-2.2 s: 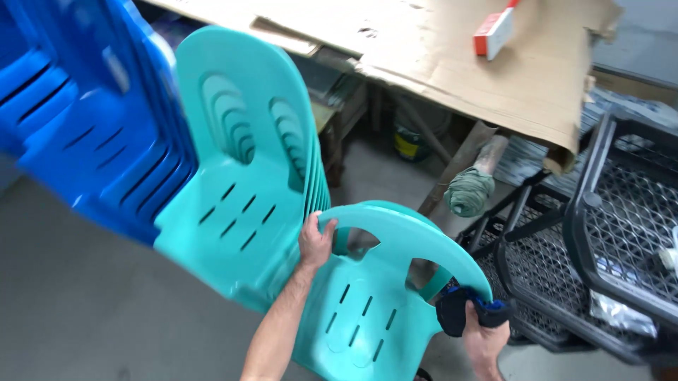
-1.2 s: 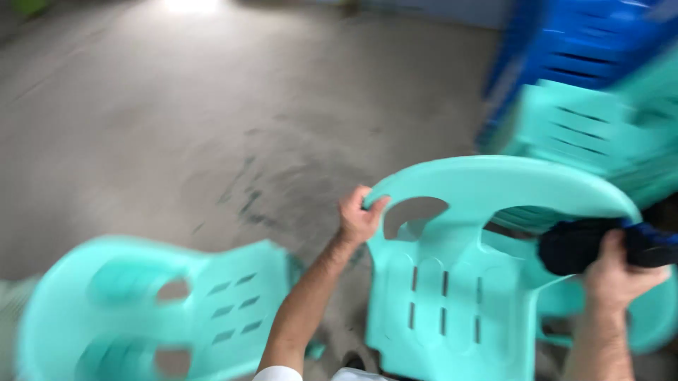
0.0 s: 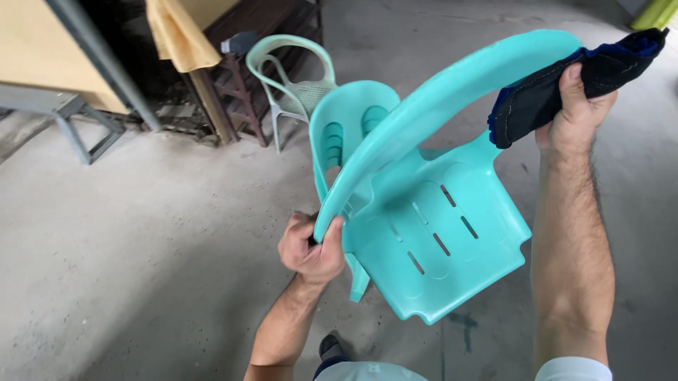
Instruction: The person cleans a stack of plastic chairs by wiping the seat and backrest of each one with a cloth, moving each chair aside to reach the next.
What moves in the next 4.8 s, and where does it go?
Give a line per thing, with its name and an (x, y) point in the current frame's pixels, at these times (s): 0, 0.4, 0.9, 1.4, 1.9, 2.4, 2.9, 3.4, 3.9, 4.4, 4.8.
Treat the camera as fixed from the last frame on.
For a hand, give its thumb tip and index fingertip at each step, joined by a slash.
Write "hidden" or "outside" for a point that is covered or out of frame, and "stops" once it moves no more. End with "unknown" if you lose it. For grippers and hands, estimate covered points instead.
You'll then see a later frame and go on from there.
turquoise plastic chair: (418, 185) (400, 168) (395, 132) (372, 153) (368, 157) (370, 148) (365, 147) (368, 145) (367, 144) (366, 149) (362, 154)
dark blue cloth: (572, 85) (494, 58) (477, 21) (433, 126) (404, 220) (357, 195) (356, 209) (373, 183) (361, 204) (356, 220) (405, 207)
left hand: (340, 218)/(322, 227) (320, 155)/(309, 167) (329, 55)/(318, 64) (310, 102)/(302, 108) (308, 125)/(299, 125) (317, 136)/(307, 125) (315, 138)/(307, 127) (315, 138)/(307, 127) (316, 137)/(307, 124) (313, 142)/(306, 131) (311, 142)/(303, 133)
right hand: (573, 67)/(572, 61) (492, 38)/(495, 37) (475, 2)/outside (430, 117)/(436, 110) (404, 223)/(405, 210) (345, 210)/(350, 196) (342, 213)/(349, 197) (351, 182)/(367, 174) (346, 208)/(355, 196) (342, 224)/(349, 212) (382, 208)/(396, 199)

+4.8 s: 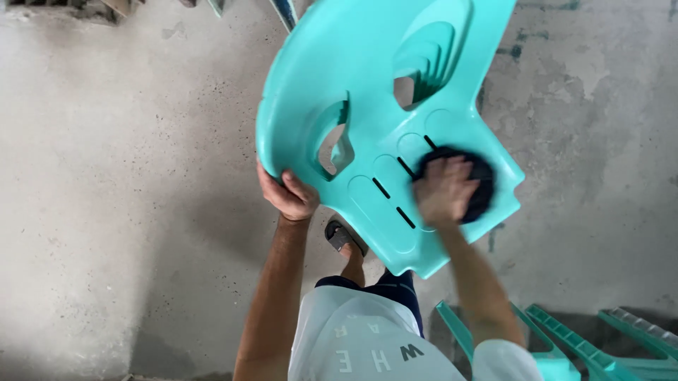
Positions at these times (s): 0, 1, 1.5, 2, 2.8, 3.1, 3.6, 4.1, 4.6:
dark blue cloth: (456, 185) (463, 173) (424, 164) (311, 166) (396, 15) (459, 62) (355, 11) outside outside
left hand: (286, 174)/(263, 150) (283, 170)/(254, 152) (290, 175)/(261, 159) (207, 145)/(269, 98) (254, 134)/(278, 81) (259, 146)/(269, 93) (266, 142)/(284, 84) (277, 138)/(290, 84) (273, 146)/(280, 95)
right hand: (418, 187)/(439, 165) (418, 186)/(432, 160) (392, 178)/(397, 150) (301, 212)/(306, 168) (350, 53)/outside (481, 36)/(500, 29) (312, 95)/(315, 2) outside outside

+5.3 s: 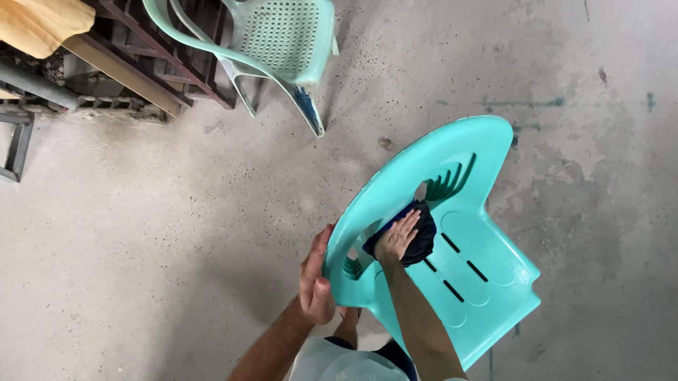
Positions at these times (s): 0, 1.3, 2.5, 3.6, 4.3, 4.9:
dark blue cloth: (405, 233) (431, 252) (406, 259) (470, 289) (466, 336) (478, 290)
left hand: (321, 280)/(327, 235) (380, 341)/(377, 336) (380, 330)/(387, 324) (423, 333)/(397, 312) (446, 339)/(448, 308) (440, 336)/(440, 304)
right hand: (394, 219)/(413, 207) (399, 260)/(404, 232) (384, 280)/(386, 251) (439, 304)/(446, 276) (480, 333)/(473, 314) (482, 295)/(471, 278)

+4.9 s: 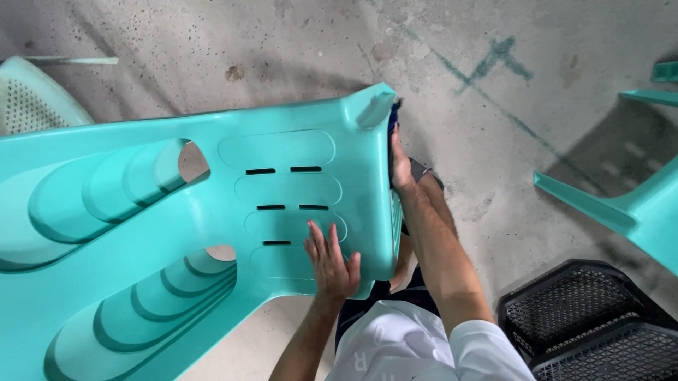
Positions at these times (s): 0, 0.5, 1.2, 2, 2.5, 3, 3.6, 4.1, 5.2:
dark blue cloth: (394, 132) (398, 224) (387, 166) (333, 115) (329, 169) (297, 242) (252, 291) outside (314, 238)
left hand: (355, 250)/(330, 223) (357, 245)/(333, 217) (366, 238)/(338, 213) (369, 236)/(342, 216) (289, 278)/(258, 289) outside/(156, 366) outside/(121, 336) (133, 378)/(145, 312) outside/(132, 340)
right hand: (397, 137)/(382, 125) (396, 243)/(401, 219) (374, 178)/(404, 146) (327, 170)/(305, 138) (328, 205)/(301, 180) (309, 268)/(280, 249) (254, 310)/(247, 271) outside (304, 259)/(296, 222)

